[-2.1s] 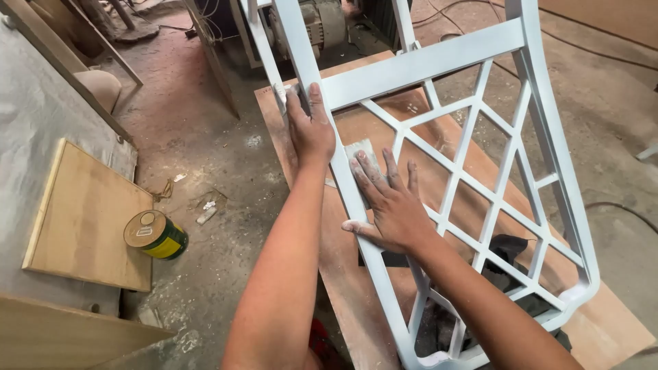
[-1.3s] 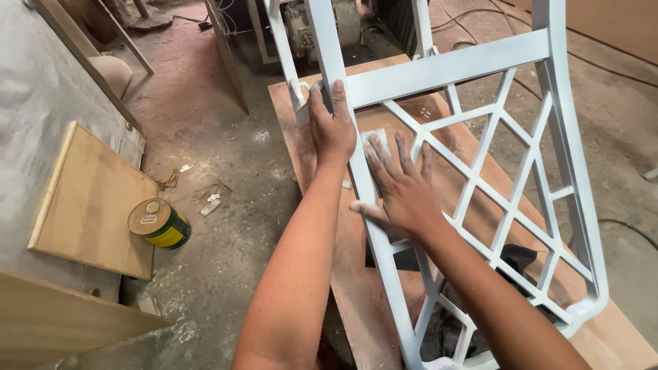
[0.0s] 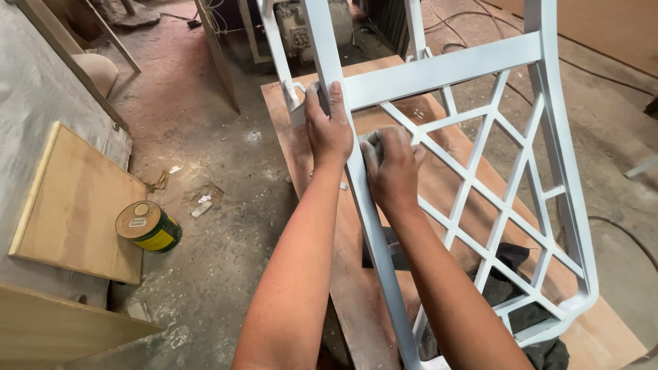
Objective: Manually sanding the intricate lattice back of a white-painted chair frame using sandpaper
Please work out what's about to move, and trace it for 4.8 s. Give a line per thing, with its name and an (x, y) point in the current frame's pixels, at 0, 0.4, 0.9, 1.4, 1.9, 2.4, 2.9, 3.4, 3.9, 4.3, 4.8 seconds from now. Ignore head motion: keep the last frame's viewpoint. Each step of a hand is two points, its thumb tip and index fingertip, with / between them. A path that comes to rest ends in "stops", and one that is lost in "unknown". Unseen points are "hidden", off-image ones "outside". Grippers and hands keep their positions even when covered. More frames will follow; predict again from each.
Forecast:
folded pale gray sandpaper: (372, 147) (376, 159) (433, 206) (480, 230) (506, 178) (420, 127) (415, 126) (414, 175) (428, 121) (421, 136) (418, 165)
left hand: (333, 81)/(321, 82) (333, 80)/(322, 83) (350, 85)/(312, 71) (406, 100)/(392, 54) (371, 65)/(333, 13) (353, 61)/(308, 49) (350, 64)/(309, 53) (354, 63)/(307, 51) (351, 63)/(308, 52) stops
right hand: (363, 145)/(373, 143) (365, 154)/(374, 156) (430, 192)/(434, 187) (501, 211)/(493, 201) (504, 195)/(516, 205) (388, 164)/(409, 122) (383, 160)/(405, 117) (394, 205)/(407, 169) (396, 154)/(419, 116) (391, 169)/(412, 126) (403, 204)/(416, 162)

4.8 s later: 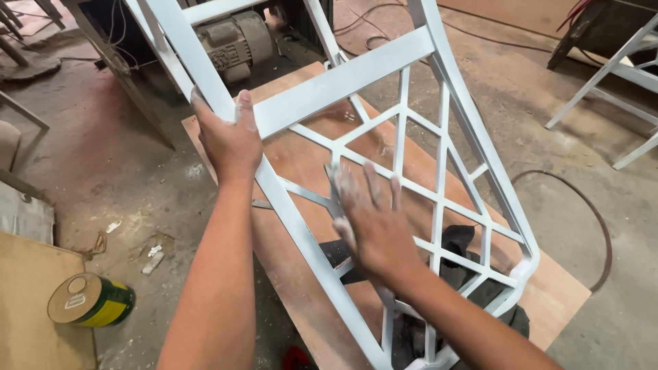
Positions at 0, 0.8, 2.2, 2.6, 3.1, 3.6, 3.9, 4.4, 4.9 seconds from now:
folded pale gray sandpaper: (338, 181) (337, 135) (329, 144) (326, 146) (329, 153) (345, 140) (334, 183) (339, 150) (394, 181)
right hand: (334, 223)/(335, 178) (318, 170)/(329, 128) (326, 188)/(320, 148) (339, 183)/(318, 152) (338, 191)/(318, 156) (336, 178)/(334, 140) (333, 223)/(325, 190) (330, 194)/(331, 153) (360, 234)/(384, 177)

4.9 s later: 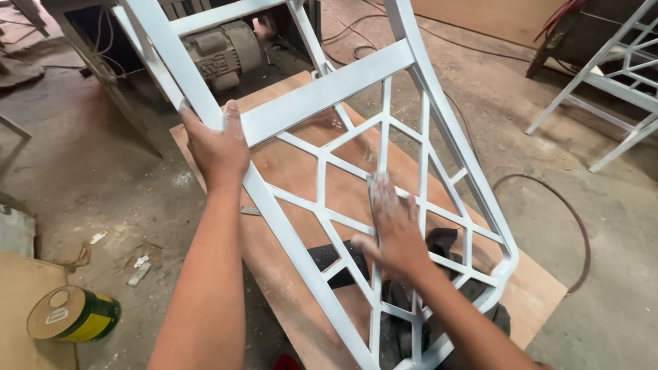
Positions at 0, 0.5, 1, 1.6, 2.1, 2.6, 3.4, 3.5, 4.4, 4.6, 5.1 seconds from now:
folded pale gray sandpaper: (378, 187) (382, 168) (386, 195) (390, 156) (396, 141) (390, 179) (387, 198) (386, 207) (346, 165) (380, 189) (324, 162)
right hand: (347, 239)/(369, 184) (346, 213)/(376, 163) (345, 248)/(375, 187) (350, 201)/(382, 150) (352, 188)/(387, 135) (349, 241)/(380, 174) (350, 260)/(380, 191) (352, 263)/(380, 196) (313, 220)/(336, 162) (349, 237)/(370, 182) (293, 218)/(308, 158)

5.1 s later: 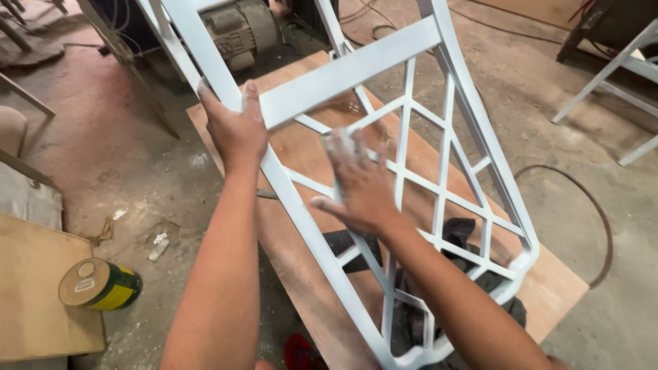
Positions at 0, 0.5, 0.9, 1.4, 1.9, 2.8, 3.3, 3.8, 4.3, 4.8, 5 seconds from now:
folded pale gray sandpaper: (339, 145) (337, 142) (355, 233) (480, 320) (515, 346) (480, 351) (442, 276) (460, 243) (457, 206) (453, 193) (455, 165)
left hand: (251, 84)/(207, 79) (248, 87)/(215, 80) (276, 81)/(200, 43) (383, 286)/(386, 221) outside/(432, 321) outside/(474, 344) (449, 296)/(460, 256) (455, 260)/(477, 230) (479, 233)/(461, 185) (481, 253)/(460, 187) (480, 220)/(461, 158)
right hand: (306, 201)/(323, 140) (316, 201)/(328, 134) (342, 278)/(343, 232) (469, 330)/(465, 301) (526, 353)/(515, 331) (485, 342)/(477, 320) (472, 288)/(499, 263) stops

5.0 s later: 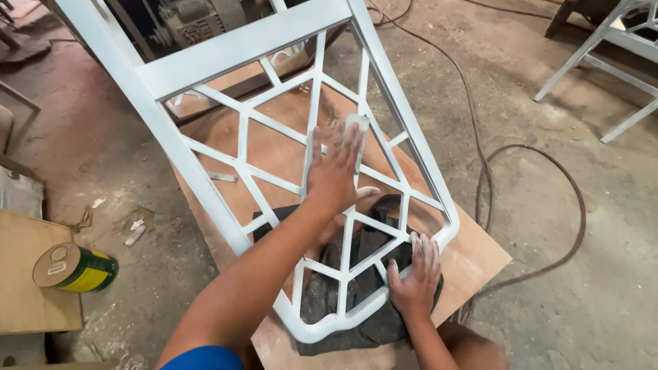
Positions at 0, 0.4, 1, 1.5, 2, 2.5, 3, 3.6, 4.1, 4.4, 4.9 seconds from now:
folded pale gray sandpaper: (356, 137) (355, 154) (355, 119) (361, 121) (347, 134) (340, 151) (340, 165) (341, 171) (339, 167) (343, 177) (343, 177)
left hand: (382, 191)/(361, 130) (376, 223)/(363, 153) (387, 179)/(361, 117) (372, 174)/(369, 138) (340, 152)/(348, 116) (338, 173)/(357, 149) (335, 184)/(359, 164) (334, 193)/(360, 168) (334, 195)/(358, 165) (339, 207)/(361, 177) (338, 205)/(361, 178)

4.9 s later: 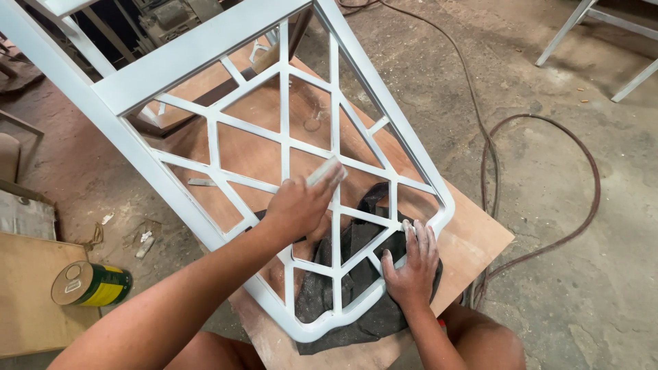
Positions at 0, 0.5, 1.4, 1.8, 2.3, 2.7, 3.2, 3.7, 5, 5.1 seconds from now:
folded pale gray sandpaper: (326, 173) (301, 154) (289, 149) (367, 174) (332, 248) (348, 262) (385, 270) (389, 270) (384, 272) (381, 274)
left hand: (325, 202)/(345, 171) (302, 182)/(308, 143) (301, 171)/(299, 136) (364, 198)/(381, 170) (321, 269)/(337, 246) (341, 285)/(360, 262) (379, 279)/(377, 268) (386, 272)/(379, 264) (386, 278)/(375, 267) (381, 281)/(372, 268)
right hand: (389, 254)/(405, 223) (388, 254)/(405, 224) (389, 254)/(405, 223) (388, 252)/(405, 224) (419, 249)/(442, 227) (417, 247)/(428, 229) stops

